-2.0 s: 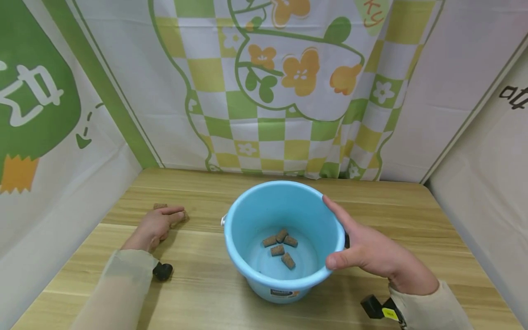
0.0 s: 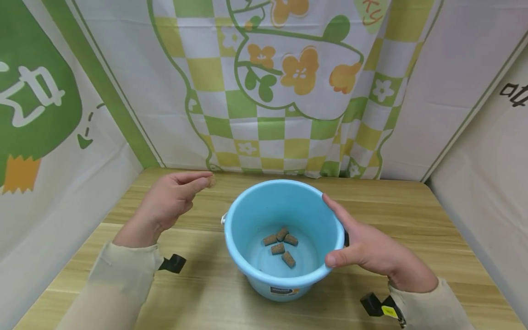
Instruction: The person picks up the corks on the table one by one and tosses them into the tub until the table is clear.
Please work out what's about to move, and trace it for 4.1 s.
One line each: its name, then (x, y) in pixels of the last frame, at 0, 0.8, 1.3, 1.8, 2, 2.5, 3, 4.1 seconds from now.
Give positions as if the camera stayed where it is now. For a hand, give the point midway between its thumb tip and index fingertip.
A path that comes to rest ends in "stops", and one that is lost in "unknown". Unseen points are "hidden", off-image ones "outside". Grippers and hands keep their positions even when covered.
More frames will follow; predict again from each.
brown cork: (211, 181) (247, 204) (256, 209) (267, 249) stops
left hand: (206, 178) (242, 201) (250, 205) (250, 201) (244, 199) (195, 172) (155, 178) (157, 200)

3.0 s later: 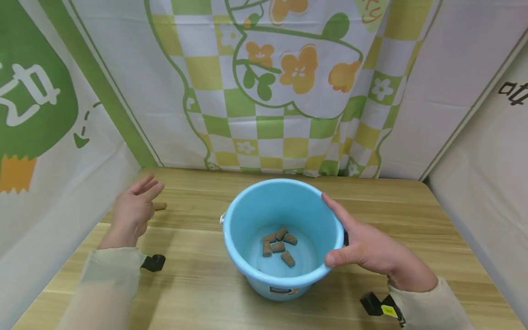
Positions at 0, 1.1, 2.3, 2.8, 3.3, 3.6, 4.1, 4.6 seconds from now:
brown cork: (160, 206) (160, 206) (172, 210) (173, 214) (188, 202) (192, 193) (208, 178) (225, 181)
left hand: (153, 177) (155, 200) (168, 210) (169, 212) (185, 199) (188, 186) (204, 176) (220, 182)

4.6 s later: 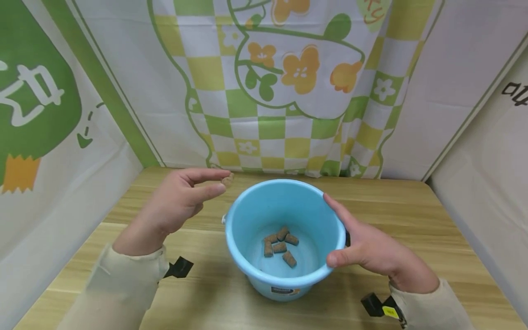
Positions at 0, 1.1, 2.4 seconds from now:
brown cork: (227, 182) (246, 199) (258, 251)
left hand: (222, 182) (243, 198) (228, 196)

